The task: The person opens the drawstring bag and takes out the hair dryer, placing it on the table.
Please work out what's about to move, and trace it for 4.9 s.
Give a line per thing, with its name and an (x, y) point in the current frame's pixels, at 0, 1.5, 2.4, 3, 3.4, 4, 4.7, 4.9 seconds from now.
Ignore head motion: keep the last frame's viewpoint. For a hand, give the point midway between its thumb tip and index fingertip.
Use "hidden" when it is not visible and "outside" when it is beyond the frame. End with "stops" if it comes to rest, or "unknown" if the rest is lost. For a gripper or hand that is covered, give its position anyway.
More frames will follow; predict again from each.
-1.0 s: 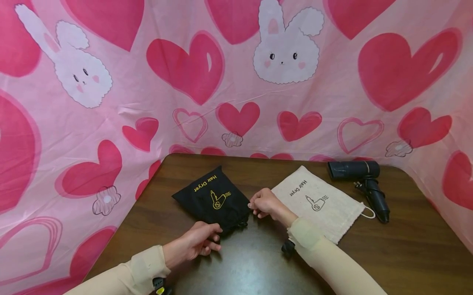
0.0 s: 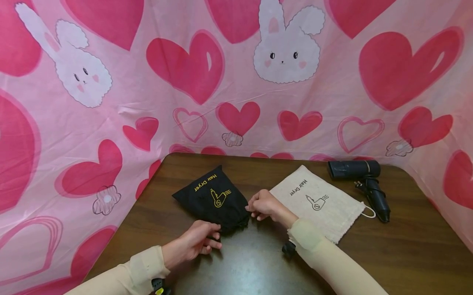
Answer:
left hand: (220, 232) (218, 238) (215, 239) (213, 241) (212, 241) (215, 240) stops
right hand: (246, 211) (249, 209) (250, 207) (250, 206) (250, 206) (248, 203) (229, 223) (230, 221)

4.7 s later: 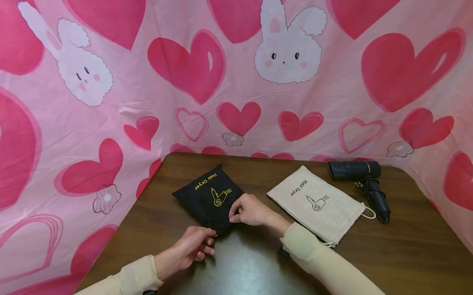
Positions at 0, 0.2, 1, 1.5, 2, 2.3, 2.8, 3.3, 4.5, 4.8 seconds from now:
left hand: (215, 238) (215, 238) (214, 232) (229, 245) (223, 235) (221, 230) (218, 225) (219, 226) (222, 224) (227, 226)
right hand: (229, 223) (230, 221) (229, 218) (234, 216) (232, 216) (229, 214) (225, 239) (223, 235) (226, 225) (229, 226)

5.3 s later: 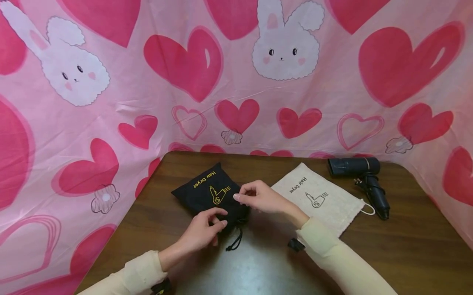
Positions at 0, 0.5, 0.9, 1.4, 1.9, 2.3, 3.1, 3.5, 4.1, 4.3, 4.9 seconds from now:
left hand: (228, 221) (236, 237) (233, 253) (223, 261) (217, 241) (218, 237) (220, 235) (217, 236) stops
right hand: (237, 203) (249, 202) (258, 217) (261, 212) (251, 203) (247, 204) (246, 204) (247, 204) (248, 202) (249, 201) (250, 198)

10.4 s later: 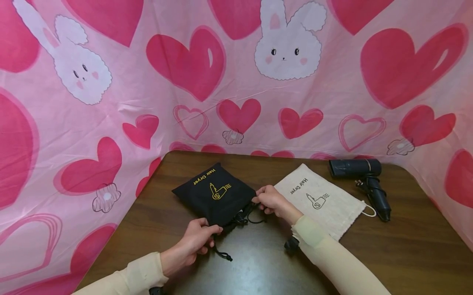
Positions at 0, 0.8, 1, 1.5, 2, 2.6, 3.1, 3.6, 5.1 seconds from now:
left hand: (218, 233) (215, 234) (214, 235) (214, 235) (214, 234) (214, 236) (216, 234) (218, 238) (191, 175)
right hand: (256, 202) (255, 200) (255, 198) (254, 197) (254, 196) (253, 197) (253, 195) (257, 194) (244, 219)

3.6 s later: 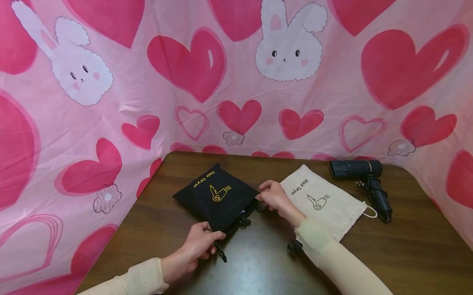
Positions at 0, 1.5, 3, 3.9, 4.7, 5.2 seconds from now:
white hair dryer with black cord: (242, 213) hidden (244, 215) (246, 217) stops
left hand: (219, 238) (191, 176) (189, 181) (195, 181) stops
right hand: (258, 195) (245, 220) (246, 221) (248, 222) (252, 226) (254, 228)

